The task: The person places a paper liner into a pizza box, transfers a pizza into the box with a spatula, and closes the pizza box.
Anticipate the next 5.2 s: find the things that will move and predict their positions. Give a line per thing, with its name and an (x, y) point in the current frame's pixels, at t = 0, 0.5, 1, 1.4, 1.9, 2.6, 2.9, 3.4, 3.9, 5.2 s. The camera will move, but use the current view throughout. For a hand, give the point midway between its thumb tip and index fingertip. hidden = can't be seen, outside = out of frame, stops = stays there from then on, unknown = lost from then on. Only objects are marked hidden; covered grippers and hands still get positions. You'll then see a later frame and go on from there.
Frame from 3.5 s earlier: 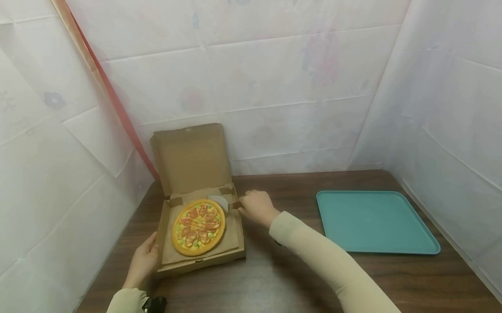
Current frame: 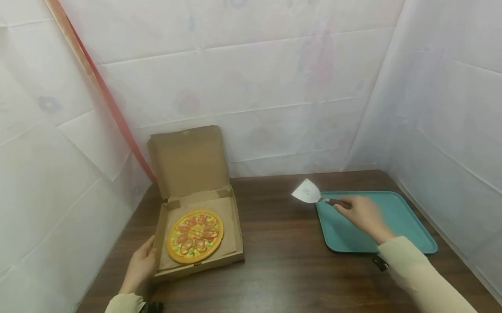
metal spatula with wooden handle: hidden (369, 210) (388, 219) (390, 222) (391, 222) (386, 220) stops

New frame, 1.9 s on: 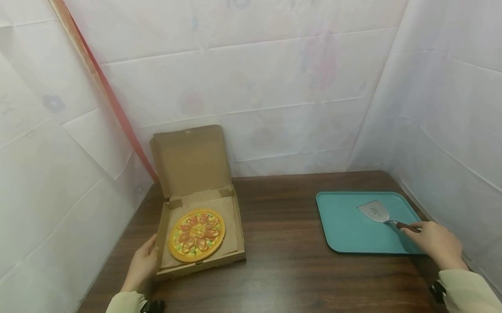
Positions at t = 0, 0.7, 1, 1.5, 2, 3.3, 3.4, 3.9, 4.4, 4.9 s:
right hand: (400, 228) (372, 211) (339, 206) (286, 205) (248, 210) (232, 217) stops

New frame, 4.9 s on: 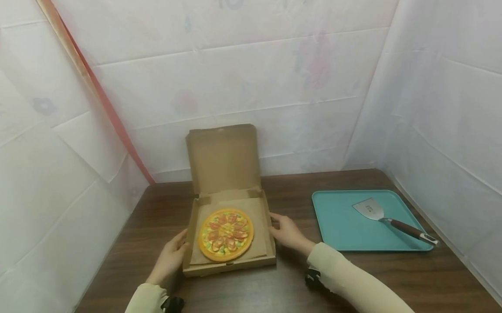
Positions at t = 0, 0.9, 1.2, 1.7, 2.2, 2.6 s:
left hand: (179, 237) (183, 237) (183, 237) (182, 235) (179, 208) (179, 186)
right hand: (262, 221) (263, 221) (264, 220) (265, 215) (261, 184) (256, 168)

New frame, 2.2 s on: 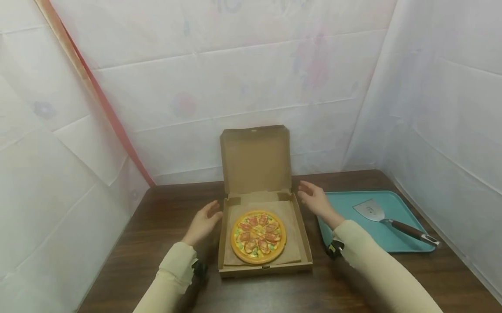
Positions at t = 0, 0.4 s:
left hand: (212, 208) (212, 187)
right hand: (294, 187) (289, 171)

